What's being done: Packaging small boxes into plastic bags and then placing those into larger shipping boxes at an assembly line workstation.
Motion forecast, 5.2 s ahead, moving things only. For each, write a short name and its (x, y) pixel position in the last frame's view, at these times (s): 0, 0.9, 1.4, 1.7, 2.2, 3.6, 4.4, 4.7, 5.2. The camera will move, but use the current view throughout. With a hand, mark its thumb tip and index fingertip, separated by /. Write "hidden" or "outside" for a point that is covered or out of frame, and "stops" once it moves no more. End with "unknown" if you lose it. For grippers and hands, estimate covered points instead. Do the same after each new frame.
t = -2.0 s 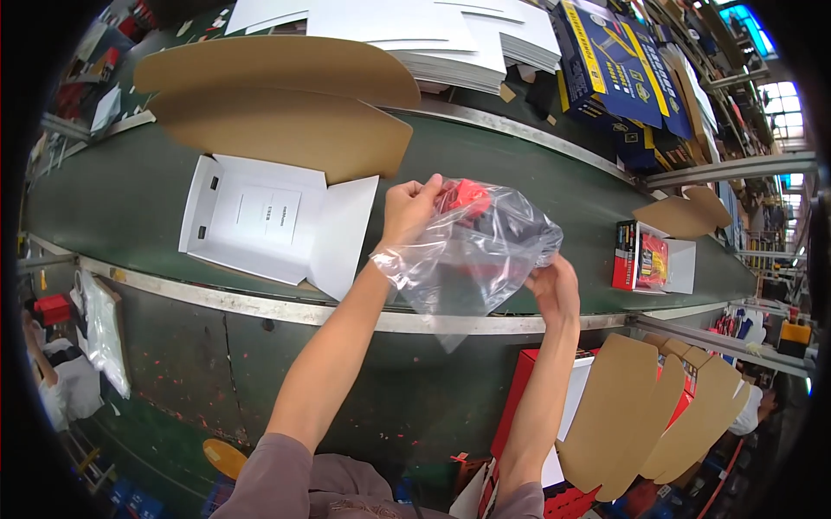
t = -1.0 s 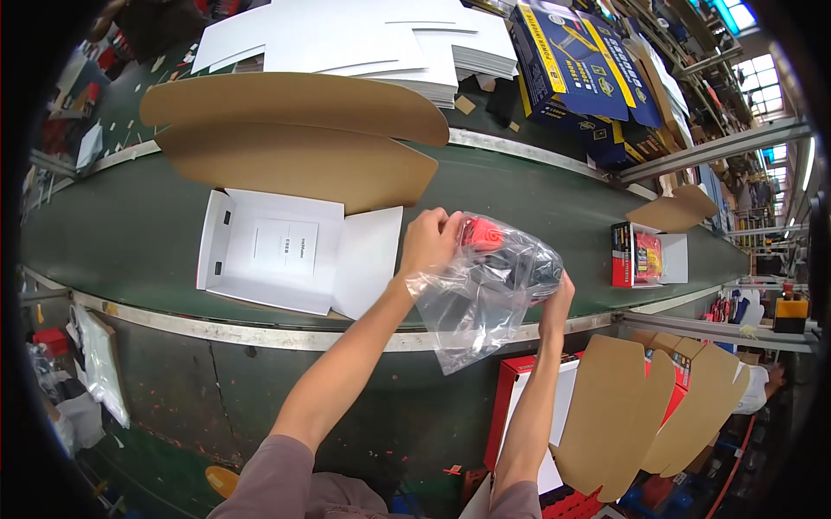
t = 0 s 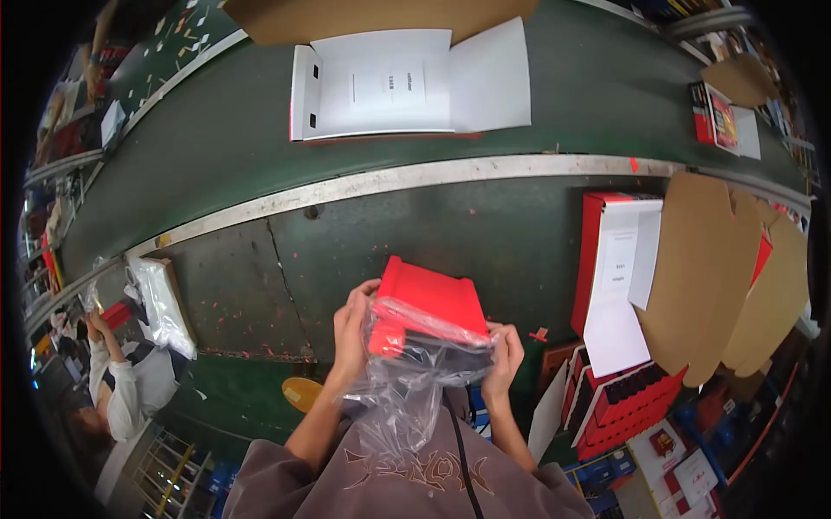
red battery charger: (428, 315) (442, 282) (449, 274) (453, 276) (452, 270) (469, 250) (468, 278) (530, 243) (630, 119)
clear plastic bag: (418, 370) (423, 299) (440, 285) (445, 284) (452, 274) (471, 235) (462, 271) (521, 236) (625, 118)
left hand: (359, 294)/(382, 295) (359, 270)/(375, 260) (378, 286)/(387, 291) (390, 272)/(387, 291) (402, 263)/(398, 271) (424, 230)/(433, 229) (459, 328)/(462, 313) (496, 348)/(502, 345) (501, 143)/(501, 141)
right hand: (501, 331)/(490, 341) (484, 325)/(476, 311) (493, 318)/(485, 307) (507, 307)/(499, 306) (492, 306)/(488, 303) (531, 257)/(512, 243) (505, 359)/(511, 333) (608, 308)/(622, 287) (685, 107)/(677, 106)

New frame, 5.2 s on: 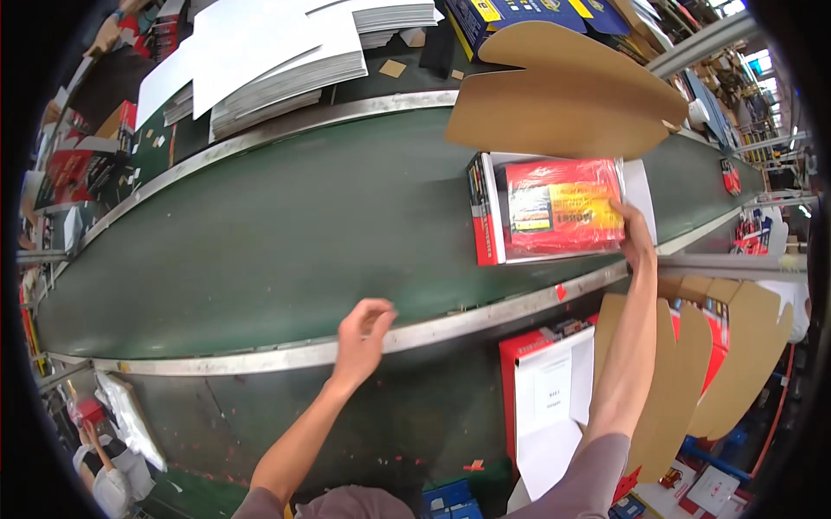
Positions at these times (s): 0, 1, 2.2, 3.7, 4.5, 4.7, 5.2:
red battery charger: (561, 205) (636, 151) stops
clear plastic bag: (556, 205) (636, 151) stops
clear plastic bag: hidden hidden (130, 415) (327, 435) stops
left hand: (388, 313)/(389, 308) (173, 427)/(174, 423) (145, 414)/(148, 417) outside outside stops
right hand: (612, 201)/(604, 199) (431, 429)/(431, 413) outside outside outside outside outside

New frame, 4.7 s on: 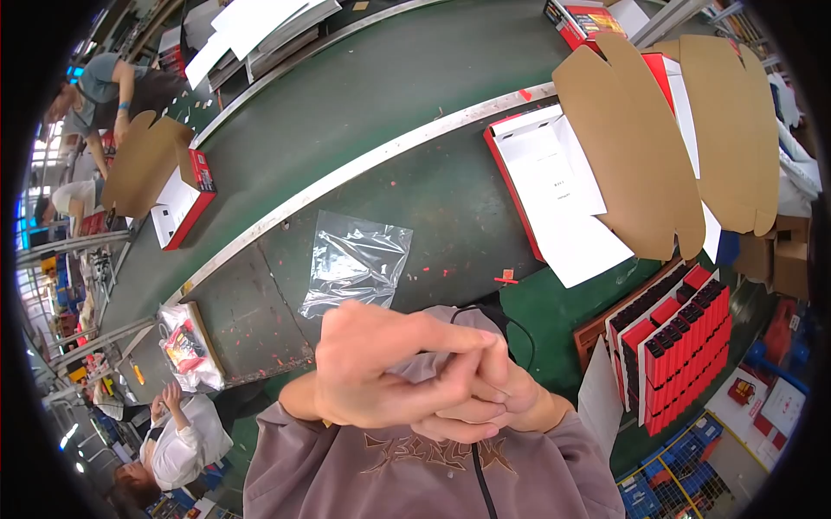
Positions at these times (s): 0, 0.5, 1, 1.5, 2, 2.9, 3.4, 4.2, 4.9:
open red and white cardboard box: (175, 199) (175, 199) (175, 199) (175, 199) (175, 199) (175, 199) (175, 199) (262, 125) (446, 239)
left hand: (476, 348)/(475, 340) (485, 380)/(490, 367) (489, 398)/(487, 394) (502, 414)/(486, 396) (488, 372)/(502, 364) (320, 347)/(321, 331) (269, 323)/(273, 319) (248, 171)/(244, 174) (341, 269)/(339, 260)
right hand: (506, 329)/(474, 400) (513, 347)/(447, 400) (511, 350)/(442, 424) (512, 355)/(505, 423) (483, 401)/(508, 420) (362, 331)/(394, 389) (336, 270)/(346, 281) (418, 325)/(420, 325) (537, 345)/(575, 284)

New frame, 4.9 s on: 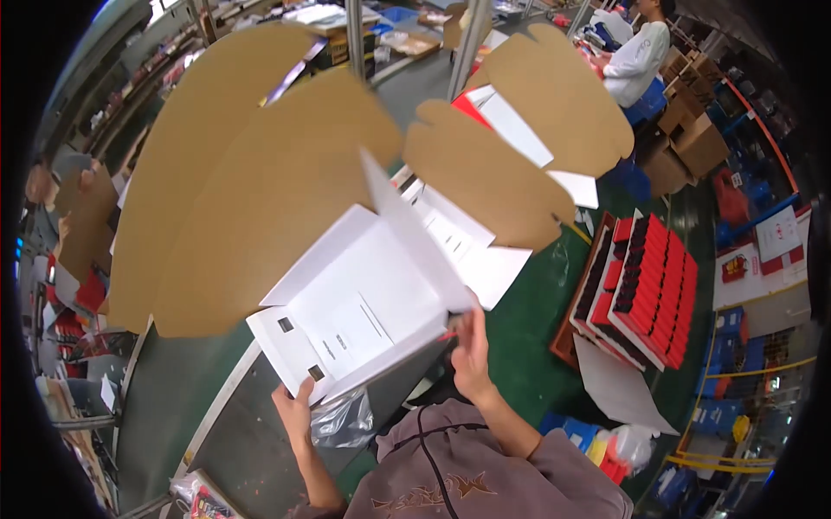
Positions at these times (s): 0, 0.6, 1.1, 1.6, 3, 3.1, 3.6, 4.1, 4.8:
clear plastic bag: (341, 419) (341, 419) (341, 419) (341, 419) (249, 484) (205, 486) (154, 509) (176, 496) (161, 511)
open red and white cardboard box: (348, 305) (596, 114) (533, 122) (493, 120) stops
left hand: (309, 379)/(304, 375) (497, 88)/(484, 78) (463, 80)/(451, 68) (471, 87)/(452, 67) (286, 470)/(282, 472) (255, 471)/(238, 467) (281, 507)/(260, 473) (307, 497)/(294, 466) (266, 475)/(268, 462)
right hand: (461, 349)/(474, 297) (609, 206)/(611, 195) (555, 190)/(551, 183) (603, 219)/(596, 212) (269, 441)/(268, 463) (257, 444)/(257, 482) (282, 462)/outside (297, 450)/outside (320, 513)/outside

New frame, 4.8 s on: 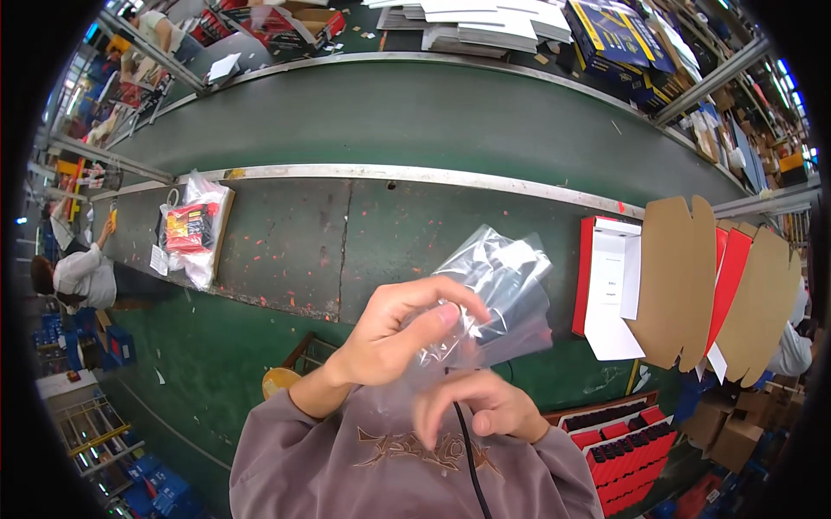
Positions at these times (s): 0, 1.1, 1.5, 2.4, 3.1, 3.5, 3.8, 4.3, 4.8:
clear plastic bag: (491, 298) (358, 296) (354, 278) (455, 300) (346, 289) (384, 303) (444, 303) (326, 265) (254, 265)
open red and white cardboard box: hidden hidden hidden (293, 110) (293, 110) (293, 110) (293, 110) (293, 110) (345, 104)
left hand: (459, 322)/(479, 314) (312, 261)/(322, 251) (304, 247)/(326, 237) (395, 305)/(406, 302) (408, 290)/(400, 303) (386, 292)/(369, 283) (437, 343)/(441, 301) (367, 302)/(363, 298) (266, 275)/(267, 281)
right hand: (490, 414)/(438, 433) (447, 292)/(403, 295) (443, 294)/(433, 300) (607, 281)/(593, 255) (431, 308)/(434, 309) (503, 271)/(495, 279) (498, 269)/(487, 274) (414, 202)/(412, 200) (377, 162)/(378, 151)

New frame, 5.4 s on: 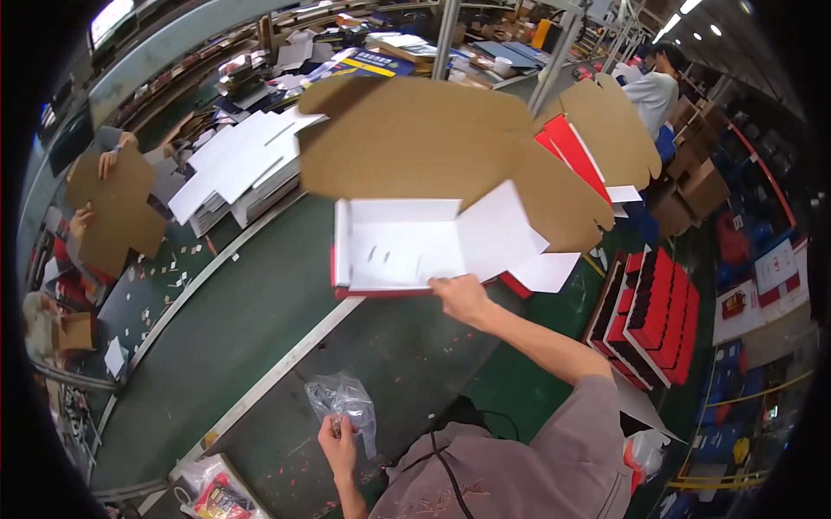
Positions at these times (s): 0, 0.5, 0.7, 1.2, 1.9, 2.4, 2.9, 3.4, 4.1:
clear plastic bag: (343, 406) (418, 378) (424, 374) (417, 364) (435, 405) (443, 453) (448, 502) outside outside
open red and white cardboard box: (405, 247) (531, 231) (529, 220) (513, 232) hidden hidden hidden outside outside
left hand: (346, 417)/(349, 424) (422, 395)/(420, 399) (430, 391)/(428, 395) (432, 380)/(426, 380) (417, 392)/(412, 393) (478, 429)/(461, 431) outside/(420, 509) outside outside
right hand: (444, 296)/(438, 287) (515, 280)/(515, 272) (516, 270)/(515, 262) (508, 262)/(511, 247) (432, 393)/(421, 387) (454, 385)/(449, 397) (468, 474)/(470, 468) (378, 515)/(381, 517) outside

